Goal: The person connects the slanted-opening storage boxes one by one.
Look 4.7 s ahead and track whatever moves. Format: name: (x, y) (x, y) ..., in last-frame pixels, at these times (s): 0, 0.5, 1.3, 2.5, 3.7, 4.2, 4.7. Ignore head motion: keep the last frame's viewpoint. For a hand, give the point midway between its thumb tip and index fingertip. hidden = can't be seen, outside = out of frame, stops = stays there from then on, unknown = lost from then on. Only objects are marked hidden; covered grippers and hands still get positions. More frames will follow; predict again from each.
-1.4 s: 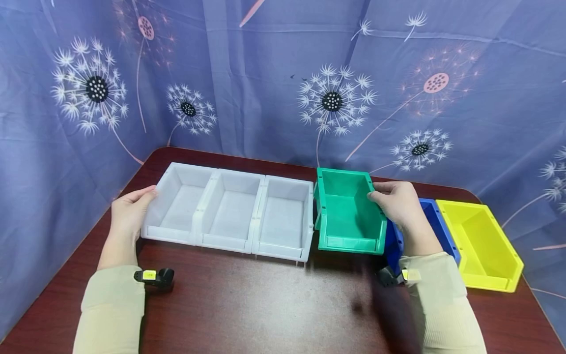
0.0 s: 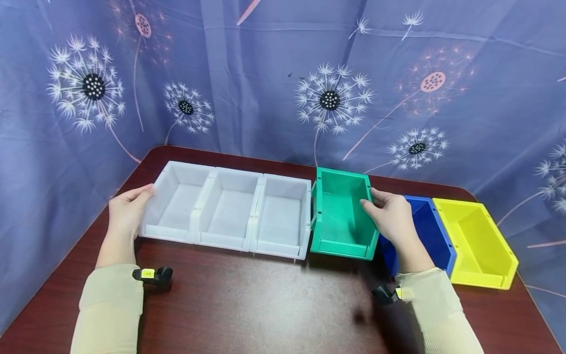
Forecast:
right hand: (370, 192) (340, 192) unknown

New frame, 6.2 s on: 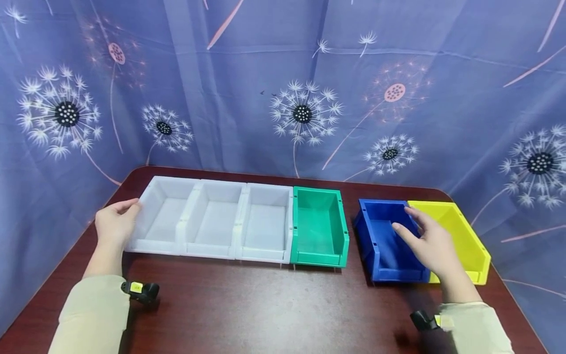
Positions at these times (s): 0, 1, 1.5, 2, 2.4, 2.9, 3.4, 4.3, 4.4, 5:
blue storage box: (392, 241) (388, 241) (386, 240) (387, 227) (384, 220) stops
right hand: (404, 216) (409, 224) (410, 226) (412, 213) (411, 205) (410, 202) (406, 202) (379, 202) (374, 202) (358, 199)

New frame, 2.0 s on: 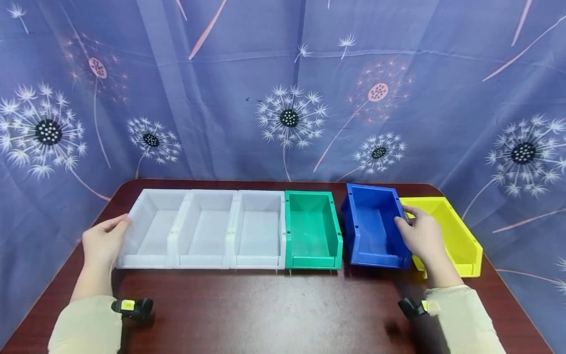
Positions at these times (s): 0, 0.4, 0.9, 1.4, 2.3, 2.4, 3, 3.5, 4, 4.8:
right hand: (403, 211) (401, 203) (400, 199) (396, 200) (369, 201) (364, 201) (348, 199) (347, 204) (346, 206) (343, 208)

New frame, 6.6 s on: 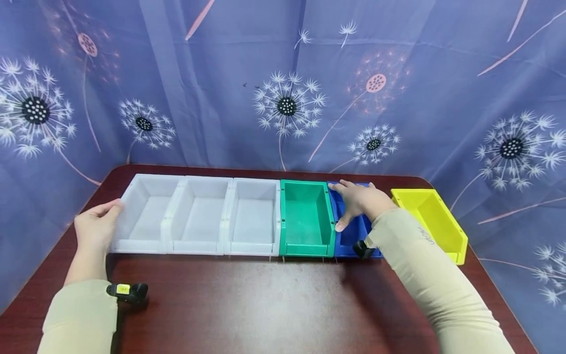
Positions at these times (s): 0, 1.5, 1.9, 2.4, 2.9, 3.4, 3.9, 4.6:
yellow storage box: (430, 225) (428, 228) (428, 228) (426, 228) (424, 218) (422, 211) (416, 210) (414, 211)
right hand: (335, 205) (438, 203) (454, 218) (453, 224) (449, 215) (445, 207) stops

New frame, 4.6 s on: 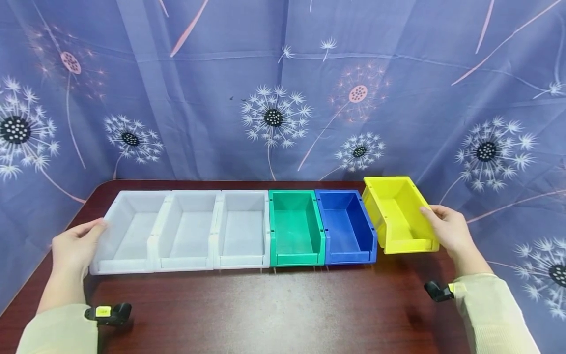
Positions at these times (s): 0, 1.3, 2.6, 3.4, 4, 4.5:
yellow storage box: (400, 214) (400, 215) (398, 218) (394, 223) (392, 226) hidden
right hand: (426, 207) (415, 195) (378, 204) (374, 209) (371, 212) unknown

